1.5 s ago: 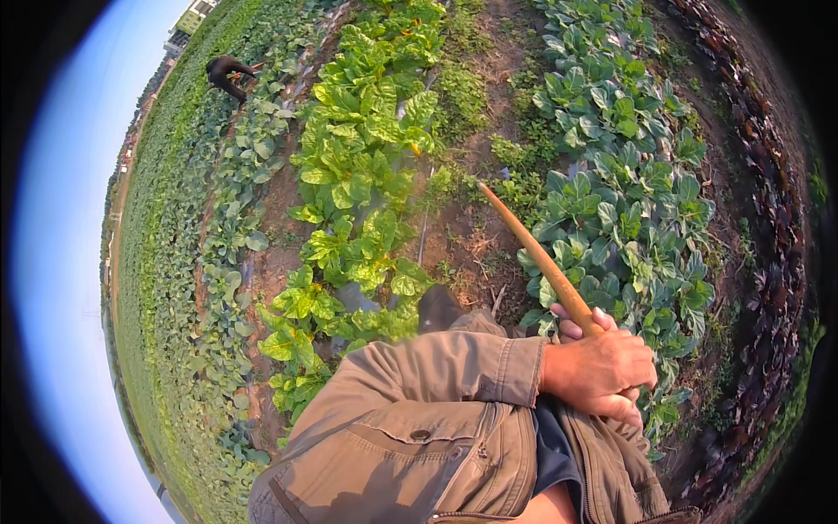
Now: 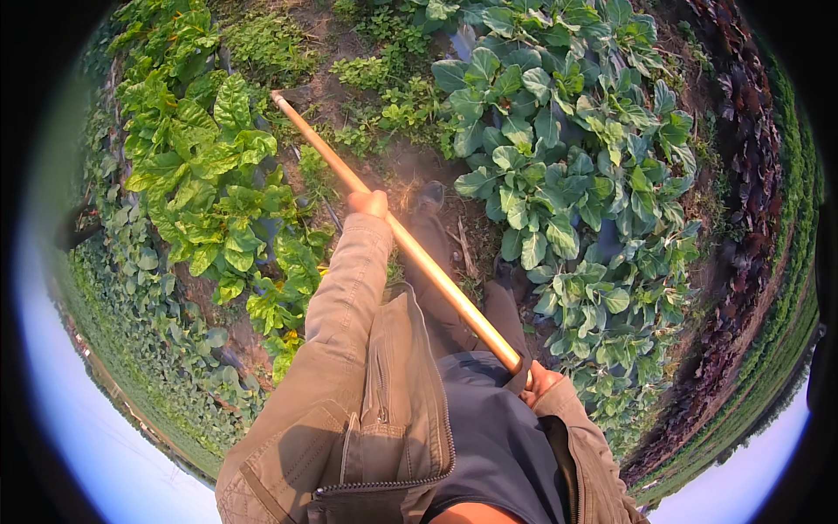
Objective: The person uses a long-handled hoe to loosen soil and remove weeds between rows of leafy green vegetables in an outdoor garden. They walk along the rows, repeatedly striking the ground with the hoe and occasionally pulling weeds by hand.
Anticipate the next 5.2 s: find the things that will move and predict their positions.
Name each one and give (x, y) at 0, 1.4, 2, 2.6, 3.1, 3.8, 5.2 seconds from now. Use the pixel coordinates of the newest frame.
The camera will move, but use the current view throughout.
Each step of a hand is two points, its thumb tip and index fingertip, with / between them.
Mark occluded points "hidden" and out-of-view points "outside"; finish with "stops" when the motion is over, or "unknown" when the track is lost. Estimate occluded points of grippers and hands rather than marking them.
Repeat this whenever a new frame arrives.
long wooden-handled hoe: (397, 231) (447, 275) (431, 266) (485, 287) (464, 268) (500, 297) (526, 337)
left hand: (380, 196)/(370, 196) (454, 256)/(437, 255) (435, 246)/(424, 248) (505, 306)/(492, 307) (472, 257)/(459, 260) (509, 295)/(502, 299) (535, 330)/(527, 335)
right hand: (518, 391)/(526, 375) (526, 449)/(538, 436) (521, 442)/(538, 424) (547, 482)/(559, 469) (528, 440)/(539, 424) (541, 490)/(551, 480) (531, 507)/(545, 495)

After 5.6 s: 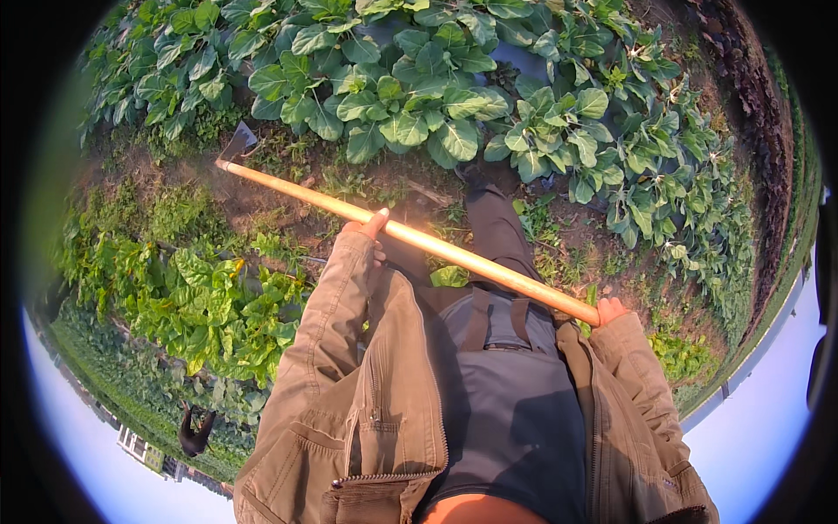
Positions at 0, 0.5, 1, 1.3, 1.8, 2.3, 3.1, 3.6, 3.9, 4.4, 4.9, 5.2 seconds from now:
long wooden-handled hoe: (393, 229) (393, 235) (384, 239) (384, 241) (360, 217) (330, 209) (334, 202) (297, 159) (313, 180) (298, 142) (340, 183) (363, 194)
small light-green leafy weed: hidden (352, 86) (353, 92) (352, 84) (287, 180) hidden hidden hidden hidden hidden hidden hidden
left hand: (385, 218)/(379, 234) (358, 100)/(354, 95) (375, 104)/(368, 105) (371, 89)/(369, 90) (329, 197)/(320, 207) (337, 198)/(334, 204) (350, 197)/(344, 203) (295, 140)/(294, 145) (315, 166)/(310, 171) (296, 125)/(294, 130) (340, 167)/(333, 172) (372, 188)/(364, 193)
right hand: (592, 329)/(598, 311) (493, 274)/(495, 264) (489, 272)/(492, 259) (486, 271)/(490, 259) (494, 268)/(500, 257) (541, 310)/(550, 296) (514, 325)/(524, 300) (442, 264)/(452, 240) (472, 302)/(482, 282) (452, 240)/(460, 214) (505, 315)/(514, 291) (542, 344)/(546, 322)

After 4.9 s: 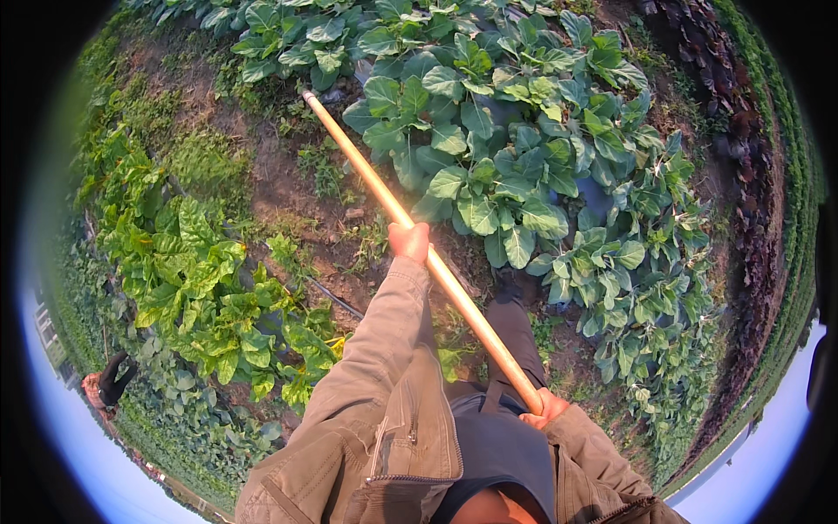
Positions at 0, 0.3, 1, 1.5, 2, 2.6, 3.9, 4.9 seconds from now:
long wooden-handled hoe: (419, 244) (433, 265) (401, 251) (280, 209) (418, 281) (329, 257) (275, 282) (451, 358)
left hand: (421, 226)/(410, 226) (445, 263)/(432, 262) (420, 250)/(404, 252) (278, 182)/(279, 187) (441, 284)/(425, 288) (334, 247)/(327, 252) (276, 263)/(273, 266) (475, 367)/(462, 372)
right hand: (520, 421)/(532, 403) (537, 451)/(542, 433) (524, 429)/(537, 408) (398, 339)/(412, 321) (568, 433)/(577, 416) (468, 395)/(478, 374) (435, 383)/(441, 366) (614, 447)/(616, 437)

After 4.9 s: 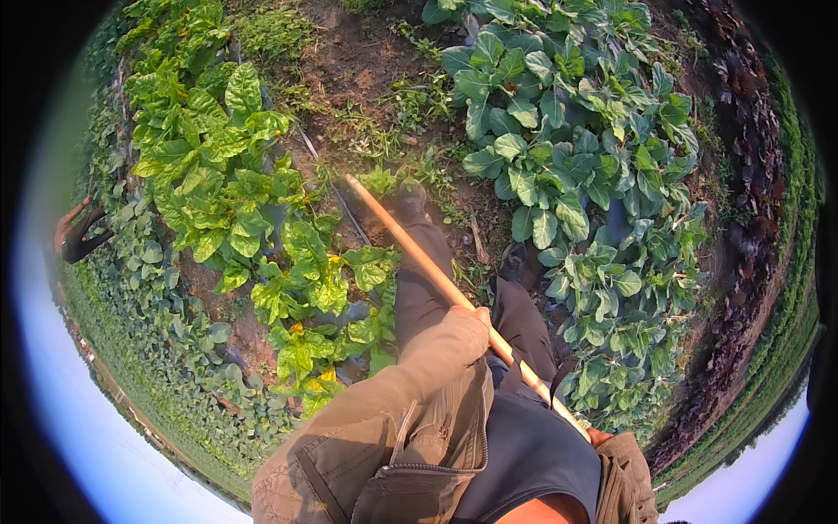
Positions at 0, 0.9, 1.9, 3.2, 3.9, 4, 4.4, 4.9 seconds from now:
long wooden-handled hoe: (458, 300) (329, 190) (423, 268) (430, 293) (418, 282) (438, 294) (383, 198) (320, 137)
left hand: (484, 312)/(466, 316) (332, 175)/(327, 179) (437, 265)/(419, 266) (457, 312)/(447, 311) (449, 295)/(438, 299) (461, 312)/(450, 318) (398, 197)/(389, 201) (366, 129)/(366, 136)
right hand: (575, 442)/(579, 434) (407, 331)/(418, 318) (549, 410)/(554, 395) (522, 400)/(532, 380) (506, 378)/(520, 353) (531, 401)/(545, 377) (534, 380)/(555, 355) (395, 412)/(428, 347)

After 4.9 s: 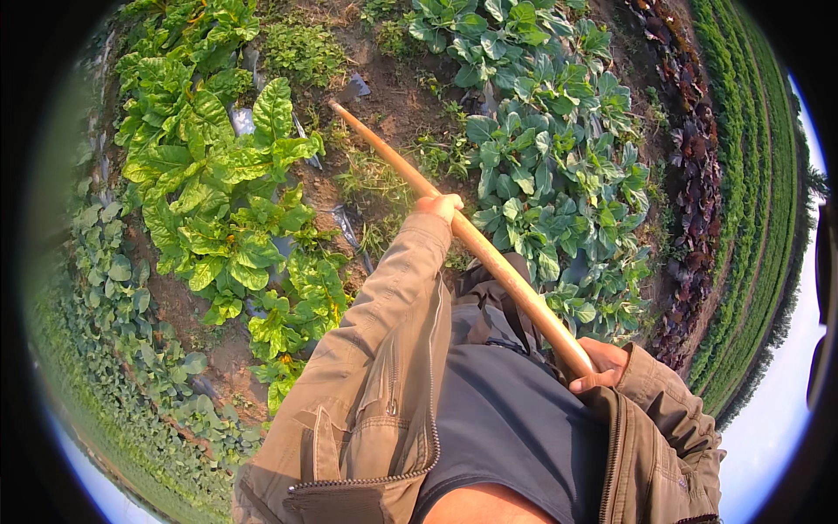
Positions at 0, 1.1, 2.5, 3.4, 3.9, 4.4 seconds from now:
long wooden-handled hoe: (448, 214) (401, 79) (321, 92) (355, 175) (314, 103) (300, 87)
left hand: (458, 204)/(451, 207) (415, 110)/(411, 120) (338, 104)/(325, 110) (372, 188)/(358, 194) (327, 109)/(317, 116) (308, 95)/(301, 101)
right hand: (566, 392)/(559, 360) (621, 139)/(597, 144) (358, 328)/(371, 318) (452, 415)/(467, 399) (387, 294)/(405, 290) (335, 244)/(360, 230)

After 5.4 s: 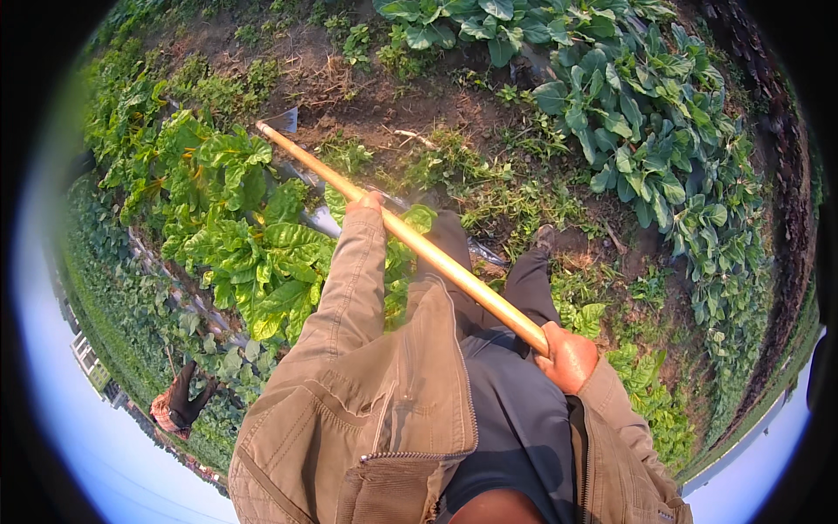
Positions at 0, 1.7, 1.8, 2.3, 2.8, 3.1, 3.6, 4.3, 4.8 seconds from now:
long wooden-handled hoe: (378, 212) (520, 305) (536, 309) (452, 244) (441, 192) (331, 195) (314, 159) (326, 160) (321, 163)
left hand: (377, 196)/(377, 204) (527, 306)/(524, 301) (541, 305)/(534, 301) (475, 243)/(462, 252) (463, 259)/(460, 261) (438, 248)/(448, 251) (439, 237)/(437, 235) (405, 271)/(408, 269) (423, 251)/(428, 252)
right hand: (538, 361)/(549, 343) (651, 432)/(657, 418) (667, 438)/(670, 426) (633, 392)/(638, 383) (639, 359)/(646, 334) (368, 278)/(391, 246) (316, 167)/(342, 158) (317, 172)/(338, 158) (307, 172)/(326, 158)

